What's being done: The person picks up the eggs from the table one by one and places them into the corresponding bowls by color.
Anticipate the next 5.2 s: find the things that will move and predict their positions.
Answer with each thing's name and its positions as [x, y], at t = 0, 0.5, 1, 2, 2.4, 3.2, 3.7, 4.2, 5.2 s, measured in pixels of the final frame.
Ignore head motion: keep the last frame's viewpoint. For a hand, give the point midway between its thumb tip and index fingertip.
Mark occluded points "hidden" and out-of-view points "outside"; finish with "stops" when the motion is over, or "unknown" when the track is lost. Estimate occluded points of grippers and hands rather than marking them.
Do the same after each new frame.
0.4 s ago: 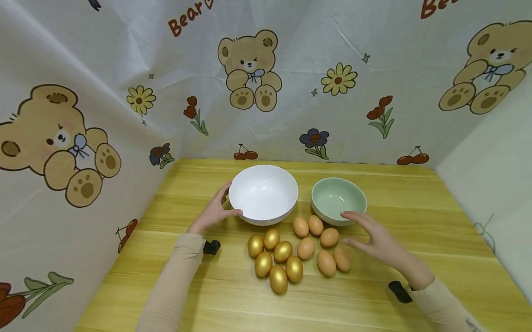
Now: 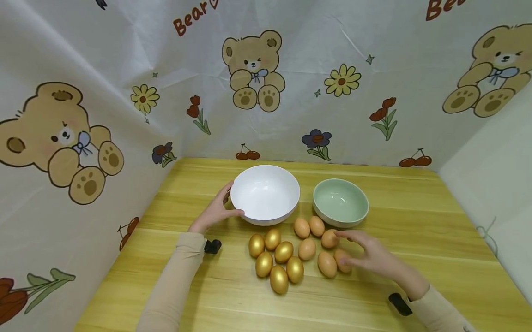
brown egg: [343, 261] [343, 260] [343, 260] [347, 249] [342, 226] [314, 193] [286, 188] [271, 188] [271, 197]
right hand: [342, 249] [344, 261] [342, 262] [347, 250] [343, 228] [314, 193] [287, 188] [271, 188] [272, 198]

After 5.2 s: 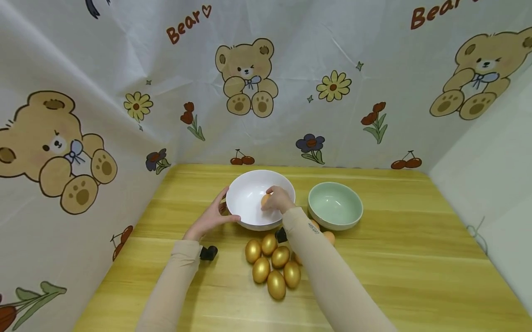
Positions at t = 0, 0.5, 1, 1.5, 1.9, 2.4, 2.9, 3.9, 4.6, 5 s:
right hand: [268, 202] [269, 205] [266, 195] [271, 188] [282, 205] [308, 236] [321, 258] [326, 268] [325, 267] [327, 262]

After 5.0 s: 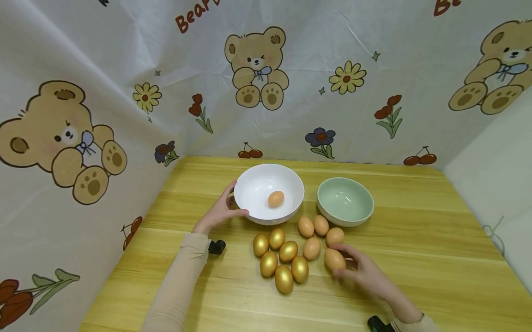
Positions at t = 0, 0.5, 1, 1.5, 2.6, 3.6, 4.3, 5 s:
brown egg: [335, 260] [316, 231] [300, 212] [286, 200] [274, 184] [275, 188] [276, 192] [276, 195]
right hand: [336, 259] [319, 230] [302, 209] [288, 197] [275, 182] [276, 187] [277, 194] [278, 193]

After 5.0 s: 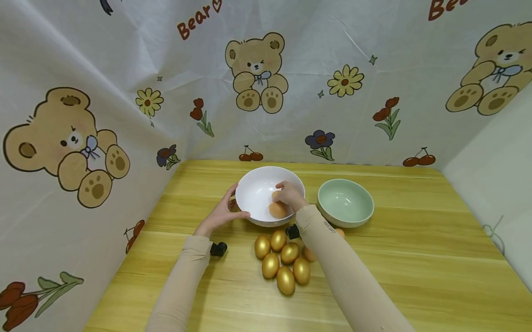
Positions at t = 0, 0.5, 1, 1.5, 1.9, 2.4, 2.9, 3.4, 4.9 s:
right hand: [279, 195] [279, 183] [288, 184] [305, 199] [322, 212] [332, 228] [336, 234] [338, 238] [333, 238]

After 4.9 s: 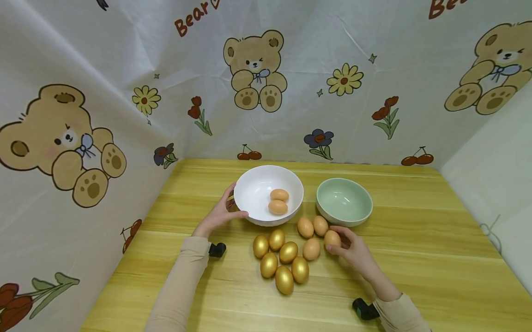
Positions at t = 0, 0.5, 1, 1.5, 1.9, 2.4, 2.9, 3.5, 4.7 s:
brown egg: [332, 241] [326, 227] [319, 204] [303, 188] [286, 186] [268, 190] [264, 193] [264, 196] [259, 211]
right hand: [332, 238] [327, 223] [319, 201] [303, 183] [286, 181] [268, 186] [265, 189] [263, 193] [256, 212]

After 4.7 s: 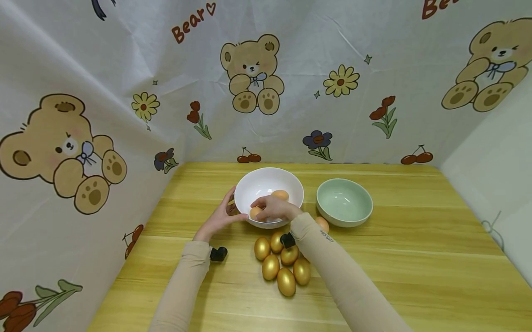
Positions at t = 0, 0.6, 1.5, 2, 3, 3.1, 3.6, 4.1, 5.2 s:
brown egg: [257, 213] [261, 203] stops
right hand: [256, 214] [255, 199] [270, 180] [284, 180] [309, 218] [310, 222] [314, 235] [316, 239] [315, 251]

